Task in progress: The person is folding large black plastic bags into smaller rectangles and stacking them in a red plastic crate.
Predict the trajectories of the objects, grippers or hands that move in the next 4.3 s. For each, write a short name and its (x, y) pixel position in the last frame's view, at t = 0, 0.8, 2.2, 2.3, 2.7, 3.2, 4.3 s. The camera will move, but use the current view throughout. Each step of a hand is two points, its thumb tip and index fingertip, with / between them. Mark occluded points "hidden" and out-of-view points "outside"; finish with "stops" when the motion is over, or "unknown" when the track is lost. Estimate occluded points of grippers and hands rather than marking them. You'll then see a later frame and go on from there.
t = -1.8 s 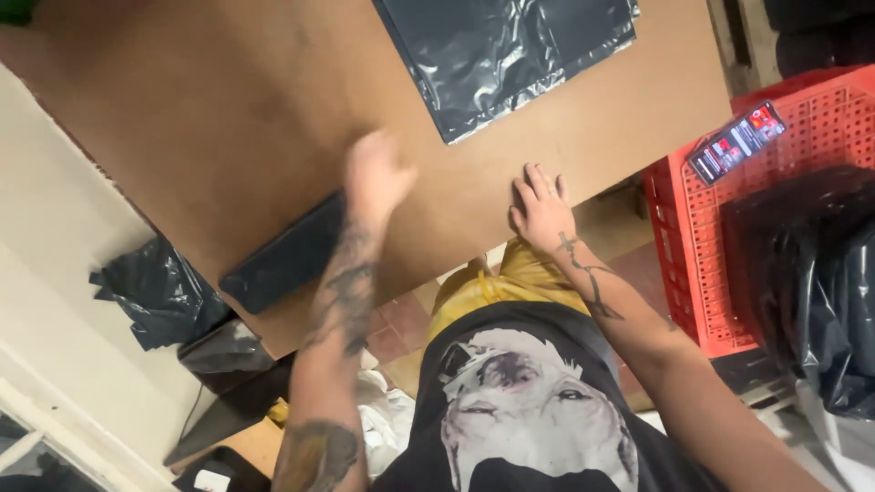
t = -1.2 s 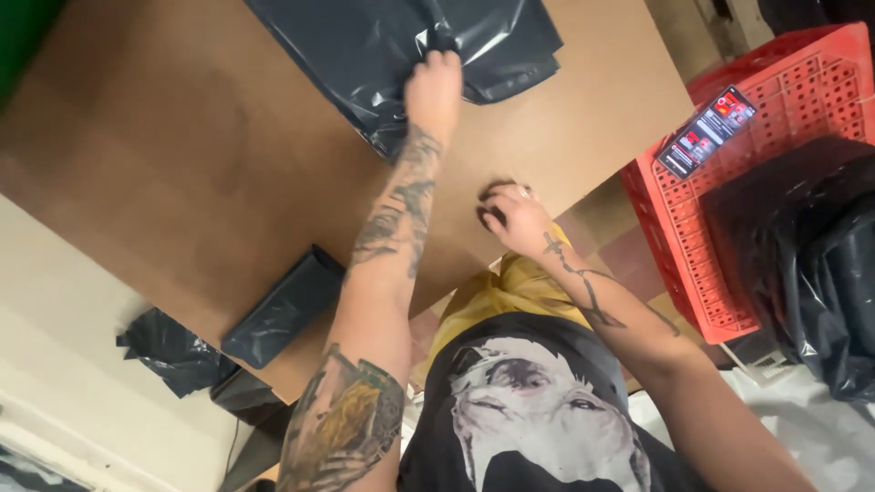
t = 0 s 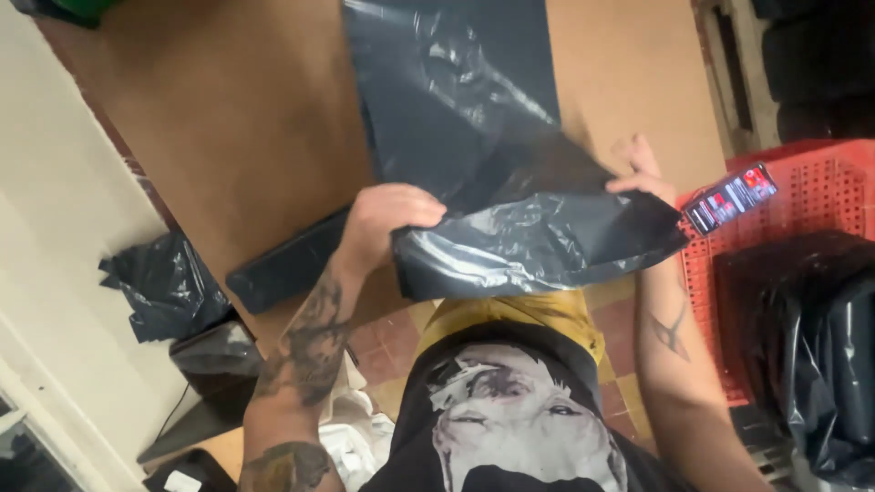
left hand: (430, 219)/(448, 224) (408, 139)/(404, 146) (393, 155)/(401, 152) (401, 168)/(410, 171) (416, 178)/(421, 173) (424, 141)/(395, 109) (469, 202)/(464, 198)
right hand: (625, 195)/(608, 189) (556, 102)/(574, 108) (560, 130)/(552, 129) (562, 127)/(550, 142) (577, 167)/(557, 156) (513, 128)/(526, 87) (529, 195)/(522, 175)

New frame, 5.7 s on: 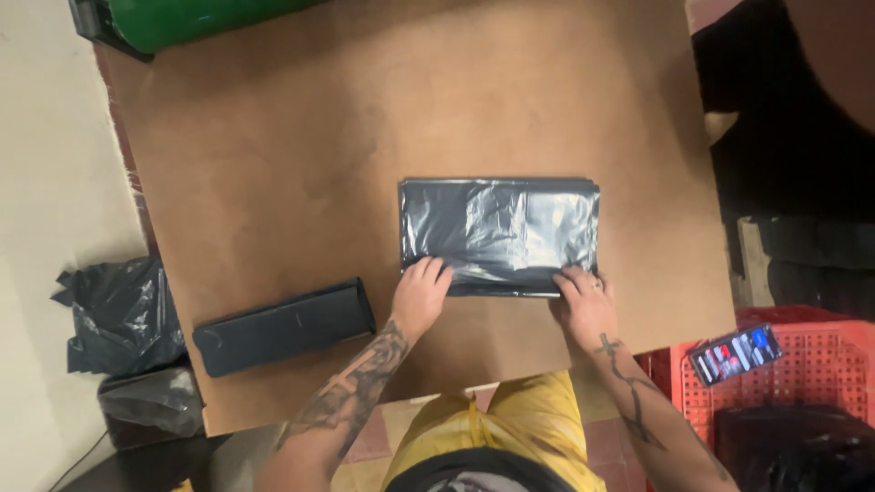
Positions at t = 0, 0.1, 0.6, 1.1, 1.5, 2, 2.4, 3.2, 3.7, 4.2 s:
black plastic bag: (499, 235) (500, 241) (521, 239) (511, 251) (518, 250) (511, 248) (514, 253) (510, 255) (276, 330) (282, 332)
left hand: (445, 279)/(451, 269) (438, 291)/(441, 279) (434, 225)/(423, 212) (423, 217)/(419, 216) (425, 218)/(420, 215) (449, 214)/(447, 191) (492, 238)/(481, 203) (435, 248)/(430, 229) (199, 324)/(179, 321) (201, 330)/(187, 337)
right hand: (560, 300)/(554, 277) (567, 304)/(559, 284) (607, 230)/(620, 218) (589, 229)/(612, 228) (469, 256)/(468, 226) (540, 257)/(562, 217) (543, 258)/(563, 220) (567, 261)/(578, 236) (346, 310)/(366, 282) (346, 314)/(371, 301)

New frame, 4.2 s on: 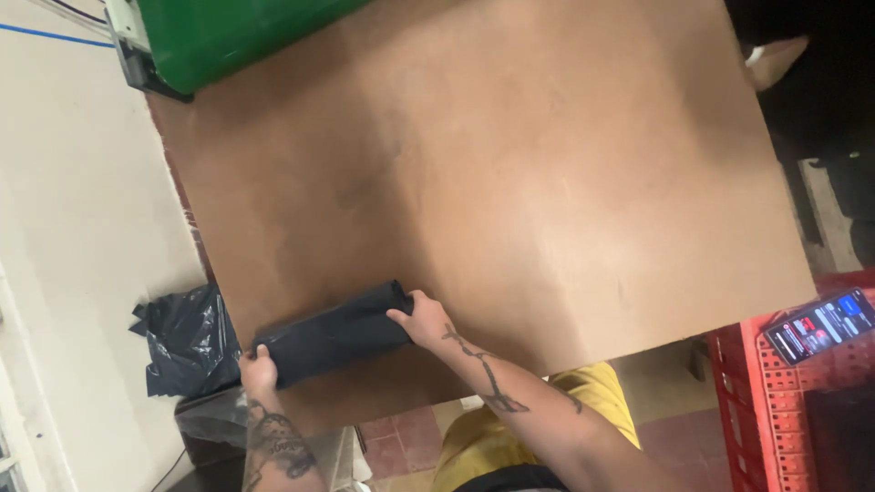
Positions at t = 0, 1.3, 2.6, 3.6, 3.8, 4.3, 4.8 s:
black plastic bag: (332, 336) (473, 296) (846, 491) outside outside outside outside
folded black plastic bag: hidden (462, 313) outside outside outside hidden hidden
left hand: (260, 342)/(249, 350) (397, 298)/(355, 301) outside (664, 385)/(635, 361) outside outside outside
right hand: (389, 310)/(413, 297) (525, 280)/(570, 247) (807, 406)/(817, 374) outside outside outside outside

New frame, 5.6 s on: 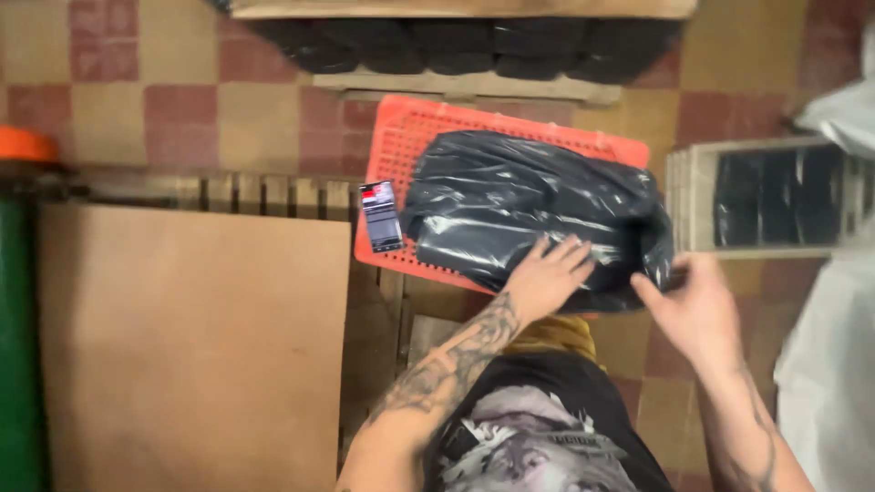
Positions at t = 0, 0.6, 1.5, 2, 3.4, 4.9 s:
large black plastic sack: (540, 219) (533, 221) (517, 214) (535, 214) (574, 192) (475, 173)
left hand: (574, 278)/(592, 262) (411, 229)/(413, 227) (406, 248)/(404, 242) (426, 222)/(410, 215) (565, 217)/(542, 172) (398, 169)/(391, 152)
right hand: (639, 280)/(671, 270) (442, 271)/(429, 228) (438, 264)/(431, 213) (451, 248)/(446, 233) (703, 219)/(701, 225) (606, 227)/(643, 202)

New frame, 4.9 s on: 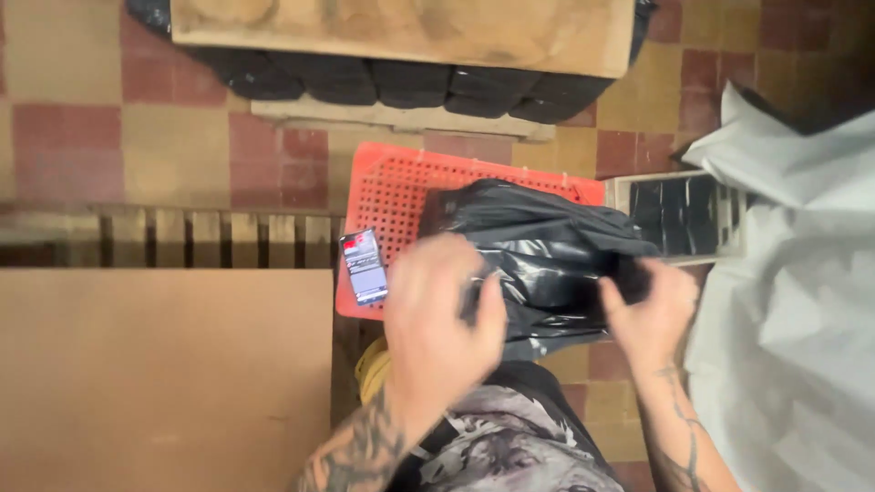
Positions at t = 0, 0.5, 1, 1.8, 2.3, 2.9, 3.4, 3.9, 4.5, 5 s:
large black plastic sack: (540, 267) (494, 275) (545, 264) hidden hidden hidden hidden hidden hidden hidden
black plastic bag: hidden hidden hidden hidden hidden outside (41, 467) stops
left hand: (492, 278)/(483, 262) (602, 290)/(597, 260) (547, 353)/(555, 351) outside outside outside outside outside outside outside
right hand: (606, 285)/(640, 264) (657, 271)/(661, 260) (693, 268)/(712, 260) outside/(268, 491) outside outside/(126, 473) outside outside outside outside

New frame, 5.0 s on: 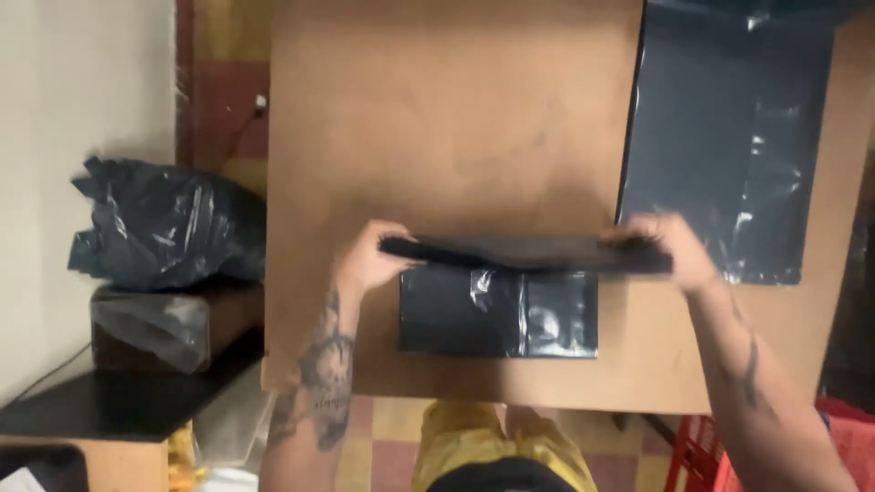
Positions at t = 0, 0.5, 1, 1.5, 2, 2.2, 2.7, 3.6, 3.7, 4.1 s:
black plastic bag: (503, 287) (505, 293) (503, 294) (505, 279) (504, 301) (512, 299) (515, 296) (413, 283) (426, 285) (404, 287)
black plastic bag: (725, 137) (725, 137) (725, 137) (725, 137) (725, 137) (725, 137) (725, 137) (725, 137) (725, 137) (756, 146)
left hand: (416, 264)/(407, 237) (415, 299)/(425, 295) (447, 283)/(430, 253) (472, 358)/(475, 321) (412, 291)/(402, 278) (414, 277)/(408, 274) (413, 266)/(411, 266) (367, 290)/(351, 270) (408, 278)/(390, 265) (721, 263)/(735, 243)
right hand: (613, 280)/(604, 243) (604, 305)/(588, 306) (566, 298)/(585, 260) (571, 341)/(560, 320) (594, 290)/(603, 284) (591, 281)/(605, 279) (479, 307)/(483, 270) (641, 388)/(653, 364) (660, 427)/(669, 407) (662, 446)/(658, 432)

